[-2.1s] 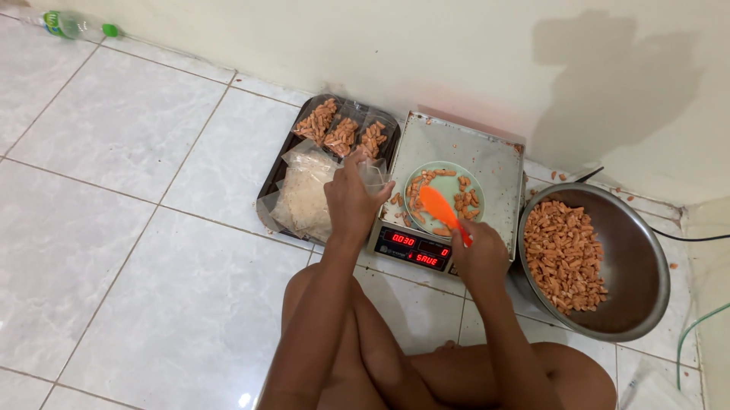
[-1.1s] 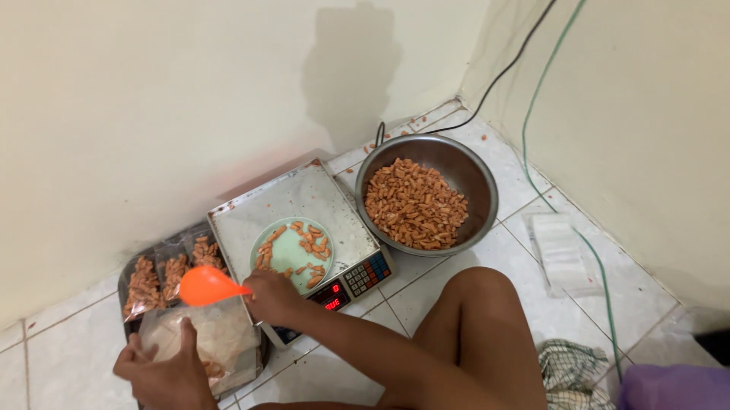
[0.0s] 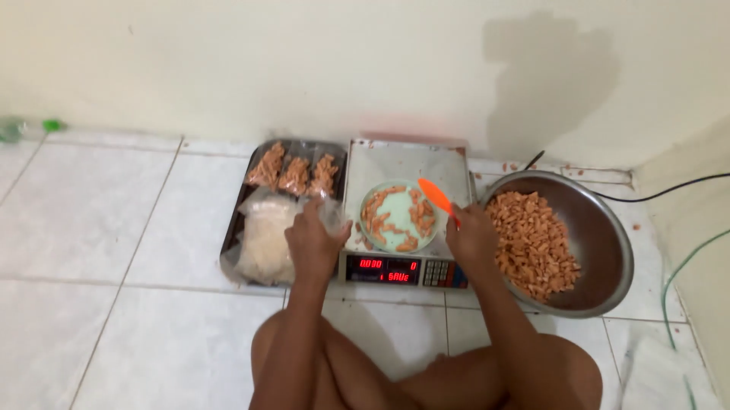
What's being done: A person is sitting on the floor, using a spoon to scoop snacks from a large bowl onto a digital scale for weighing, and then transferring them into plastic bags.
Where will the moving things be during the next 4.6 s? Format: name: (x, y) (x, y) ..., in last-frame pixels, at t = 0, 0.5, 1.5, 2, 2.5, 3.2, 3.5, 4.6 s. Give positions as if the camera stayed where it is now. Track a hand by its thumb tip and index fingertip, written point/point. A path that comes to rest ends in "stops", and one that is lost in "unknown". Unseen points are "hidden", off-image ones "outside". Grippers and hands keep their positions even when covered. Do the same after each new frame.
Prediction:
orange plastic spoon: (437, 197) (400, 187) (394, 202) (407, 196) (380, 198) (377, 197) (419, 178) (403, 198)
small clear plastic bag: (331, 215) (332, 215) (339, 220) (341, 218) (355, 217) (357, 216) (349, 215) (358, 215)
left hand: (351, 227)/(319, 201) (355, 222)/(328, 199) (360, 233)/(334, 202) (361, 230)/(336, 201) (377, 230)/(348, 199) (379, 224)/(344, 196) (371, 222)/(337, 196) (375, 231)/(349, 201)
right hand: (452, 219)/(452, 207) (427, 196)/(422, 194) (419, 212)/(420, 218) (434, 213)/(428, 206) (414, 210)/(406, 197) (410, 208)/(402, 197) (443, 199)/(444, 189) (432, 215)/(429, 203)

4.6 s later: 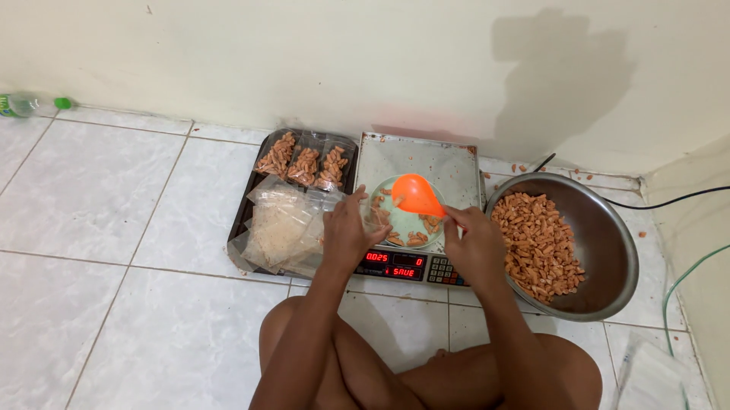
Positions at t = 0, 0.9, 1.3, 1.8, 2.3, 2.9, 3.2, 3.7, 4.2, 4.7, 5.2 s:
orange plastic spoon: (420, 197) (455, 199) (452, 197) (449, 204) (415, 213) (432, 189) (408, 195) (404, 197) (459, 236) (452, 235) (445, 248)
small clear plastic bag: (373, 213) (367, 211) (367, 210) (365, 213) (367, 216) (375, 216) (376, 214) (373, 216) (389, 244) (430, 313) (369, 275)
left hand: (388, 230)/(364, 198) (386, 222)/(357, 195) (386, 220)/(357, 193) (385, 228)/(355, 197) (383, 230)/(358, 200) (393, 223)/(369, 194) (397, 221)/(364, 190) (395, 225)/(361, 191) (415, 255)/(379, 218) (462, 333)/(422, 291) (402, 282)/(349, 247)
right hand: (449, 215)/(446, 203) (475, 220)/(477, 208) (470, 215)/(472, 207) (469, 220)/(469, 212) (438, 227)/(433, 221) (458, 213)/(456, 202) (443, 213)/(437, 199) (436, 219)/(431, 203) (478, 269)/(479, 256) (474, 261)/(470, 254) (475, 261)/(469, 255)

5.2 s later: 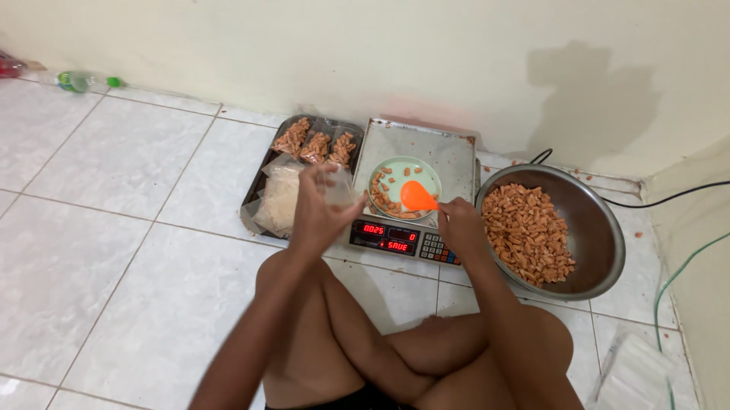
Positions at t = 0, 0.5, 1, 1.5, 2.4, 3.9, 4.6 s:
orange plastic spoon: (419, 197) (421, 201) (426, 182) (434, 143) (451, 135) (405, 178) (392, 149)
small clear plastic bag: (341, 190) (315, 187) (346, 176) (357, 169) (375, 143) (353, 151) (370, 175)
left hand: (367, 198)/(327, 167) (343, 198)/(300, 160) (368, 192)/(341, 157) (380, 170)/(342, 141) (388, 148)/(371, 117) (367, 157)/(341, 128) (377, 187)/(364, 150)
right hand: (443, 209)/(439, 205) (444, 215)/(442, 219) (453, 196)/(454, 197) (459, 162)/(464, 160) (481, 159)/(479, 153) (429, 184)/(423, 179) (418, 163)/(413, 151)

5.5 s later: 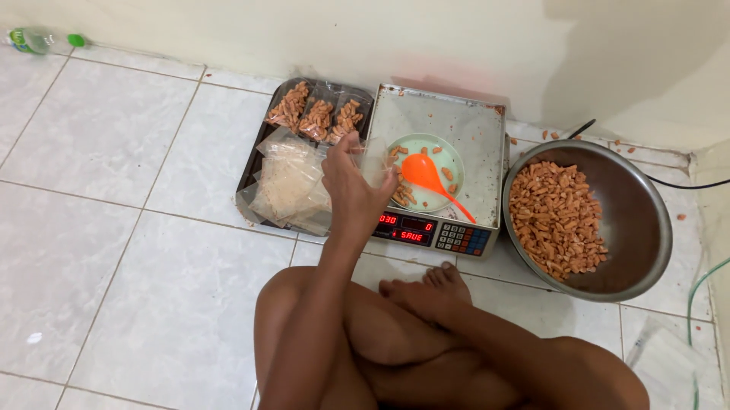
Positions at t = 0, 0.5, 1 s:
right hand: (388, 309)/(397, 284) (396, 265)/(392, 264) (442, 278)/(426, 267)

